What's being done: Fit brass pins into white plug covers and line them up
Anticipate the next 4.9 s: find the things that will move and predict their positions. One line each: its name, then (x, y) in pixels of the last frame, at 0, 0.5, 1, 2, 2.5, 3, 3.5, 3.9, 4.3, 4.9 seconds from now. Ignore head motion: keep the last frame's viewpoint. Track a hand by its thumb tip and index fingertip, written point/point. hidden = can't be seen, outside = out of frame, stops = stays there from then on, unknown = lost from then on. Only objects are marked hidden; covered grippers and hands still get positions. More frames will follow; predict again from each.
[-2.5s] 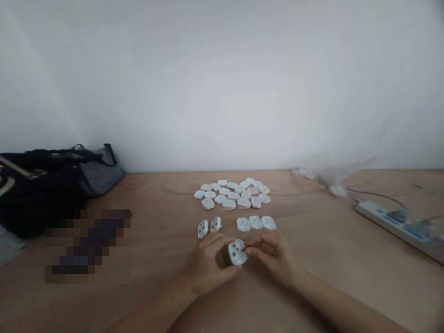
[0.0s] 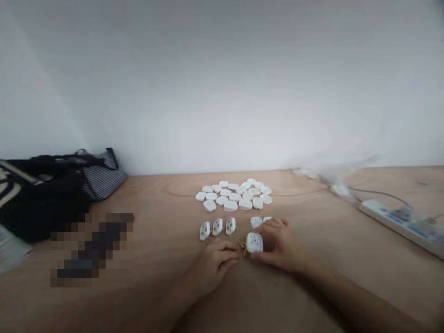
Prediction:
white plug cover: (255, 243) (249, 251) (248, 255) (259, 239) (253, 250) (253, 253) (246, 262) stops
brass pin: hidden (239, 246) (243, 254) (256, 239) (249, 250) (249, 253) (242, 262) stops
brass pin: hidden hidden hidden hidden (236, 246) (241, 243) (244, 250) stops
left hand: (237, 258)/(244, 259) (235, 247)/(237, 249) (241, 252)/(243, 255) (239, 258)/(248, 249) (231, 248)/(238, 247) (230, 245)/(242, 242) (240, 251)/(246, 249) (241, 254)/(246, 251) (241, 254)/(246, 252) (245, 279)/(245, 245)
right hand: (252, 256)/(253, 236) (247, 268)/(249, 247) (244, 273)/(244, 249) (257, 252)/(259, 232) (253, 267)/(251, 243) (252, 271)/(250, 247) (244, 283)/(242, 252) (244, 284)/(241, 251) (243, 283)/(240, 250) (246, 294)/(244, 250)

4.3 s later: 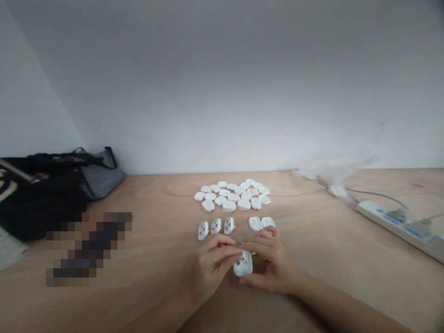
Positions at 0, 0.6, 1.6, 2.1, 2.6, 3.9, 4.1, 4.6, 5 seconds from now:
white plug cover: (243, 264) (241, 262) (238, 257) (238, 260) (241, 256) (240, 224) stops
white plug cover: (255, 223) (255, 223) (255, 223) (255, 223) (255, 223) (257, 231) (253, 248) (251, 252) (247, 255)
left hand: (238, 256)/(243, 254) (242, 281)/(242, 247) (234, 270)/(234, 237) (238, 270)/(238, 243) (241, 271)/(235, 237) (241, 282)/(252, 255) (238, 277)/(247, 266) (236, 265)/(239, 263) (232, 253)/(237, 251)
right hand: (240, 285)/(237, 251) (242, 296)/(241, 252) (251, 252)/(253, 256) (246, 257)/(250, 261) (248, 281)/(245, 235) (256, 241)/(252, 224) (253, 260)/(250, 240) (254, 267)/(250, 245) (249, 272)/(249, 252)

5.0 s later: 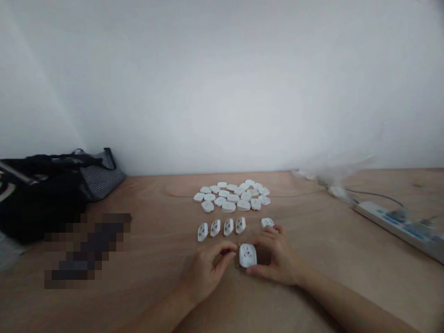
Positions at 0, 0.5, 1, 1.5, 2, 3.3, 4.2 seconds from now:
white plug cover: (248, 255) (246, 261) (258, 243) (258, 245) (254, 254) (242, 266) (242, 268)
brass pin: (237, 253) (241, 262) (255, 244) (254, 245) (250, 254) (237, 267) (237, 268)
brass pin: hidden hidden hidden hidden (233, 264) (238, 255) (239, 260)
left hand: (232, 254)/(237, 252) (242, 263)/(244, 264) (239, 262)/(245, 246) (236, 270)/(245, 263) (230, 265)/(237, 265) (236, 255)/(236, 257) (240, 258)/(240, 259)
right hand: (249, 273)/(249, 252) (244, 283)/(245, 255) (258, 257)/(259, 238) (259, 258)/(259, 240) (253, 272)/(254, 250) (241, 291)/(240, 258) (241, 291)/(240, 261)

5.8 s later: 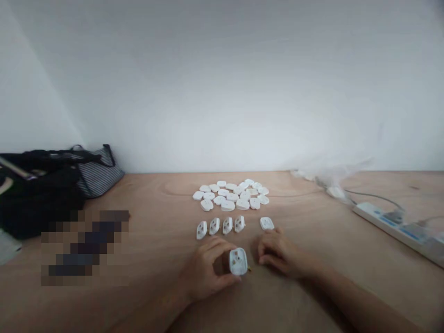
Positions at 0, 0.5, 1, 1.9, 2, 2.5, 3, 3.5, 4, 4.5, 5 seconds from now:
white plug cover: (238, 262) (238, 260) (238, 261) (242, 262) (242, 263) (242, 259) (257, 224) (249, 223) stops
white plug cover: (266, 223) (266, 223) (266, 223) (266, 223) (266, 223) (266, 223) (266, 223) (266, 223) (258, 254) (250, 258) (247, 258)
brass pin: (259, 259) (243, 259) (243, 262) (245, 260) (245, 261) (245, 258) hidden hidden hidden hidden hidden
brass pin: hidden hidden hidden hidden hidden hidden hidden hidden hidden (231, 253) (238, 260)
left hand: (240, 279)/(239, 253) (241, 277)/(239, 253) (244, 278)/(240, 253) (248, 283)/(243, 254) (248, 283)/(244, 255) (246, 278)/(241, 250) (242, 278)/(241, 253) (238, 280)/(246, 254) (233, 264)/(244, 255) (228, 252)/(231, 257) (234, 260)/(241, 262)
right hand: (258, 257)/(264, 261) (243, 260)/(251, 265) (239, 263)/(249, 258) (246, 257)/(242, 256) (244, 260)/(242, 256) (247, 286)/(240, 248) (257, 233)/(255, 221) (256, 231)/(253, 211) (261, 267)/(257, 247) (252, 277)/(248, 251) (249, 277)/(243, 253)

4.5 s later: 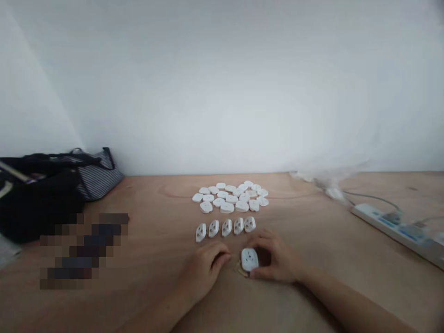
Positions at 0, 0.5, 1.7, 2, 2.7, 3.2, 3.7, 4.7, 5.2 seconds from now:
white plug cover: (250, 260) (247, 260) (253, 252) (252, 255) (243, 261) (242, 264) (243, 264) (233, 252) (236, 256)
brass pin: (231, 255) (238, 262) (249, 252) (248, 254) (238, 261) (237, 266) (234, 261) (230, 253) (232, 258)
brass pin: hidden hidden (235, 266) (238, 266) (236, 250) (239, 255) (241, 258) (230, 245) (232, 250)
brass pin: (243, 274) (243, 274) (243, 274) (243, 274) hidden hidden hidden (244, 273) (249, 249)
left hand: (228, 254)/(231, 259) (234, 262)/(241, 264) (235, 271)/(240, 262) (238, 269)/(244, 264) (231, 254)/(237, 248) (235, 258)/(242, 253) (238, 265)/(244, 256) (231, 264)/(232, 238) (233, 269)/(237, 242)
right hand: (252, 279)/(248, 254) (249, 279)/(243, 256) (254, 269)/(250, 248) (255, 271)/(249, 250) (244, 283)/(238, 253) (243, 288)/(237, 256) (243, 287)/(236, 255) (243, 284)/(246, 274) (254, 247)/(252, 247)

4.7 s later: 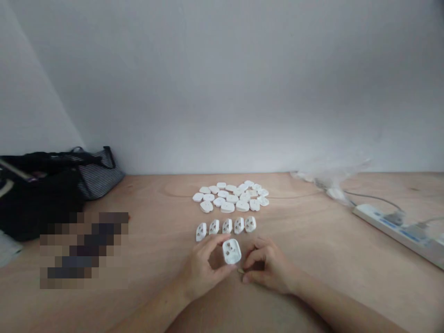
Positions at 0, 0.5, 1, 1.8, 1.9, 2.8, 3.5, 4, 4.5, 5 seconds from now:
white plug cover: (232, 252) (234, 256) (236, 259) (238, 258) (238, 259) hidden (260, 222) stops
brass pin: (228, 253) (230, 257) (232, 261) (234, 260) (234, 260) hidden hidden hidden hidden hidden
brass pin: (228, 244) (231, 249) (232, 253) (235, 251) (236, 252) hidden hidden hidden hidden hidden
brass pin: (241, 272) (247, 248) (241, 258) (241, 258) (242, 258) hidden hidden hidden hidden hidden
left hand: (230, 264)/(230, 237) (231, 268)/(235, 242) (233, 272)/(237, 245) (238, 274)/(234, 243) (239, 275)/(235, 245) (234, 277)/(243, 254) (229, 287)/(239, 251) (229, 287)/(239, 250) (206, 232)/(209, 221) (211, 249)/(213, 227)
right hand: (241, 283)/(244, 274) (253, 246)/(251, 246) (247, 258)/(239, 263) (241, 282)/(238, 245) (241, 283)/(238, 251) unknown

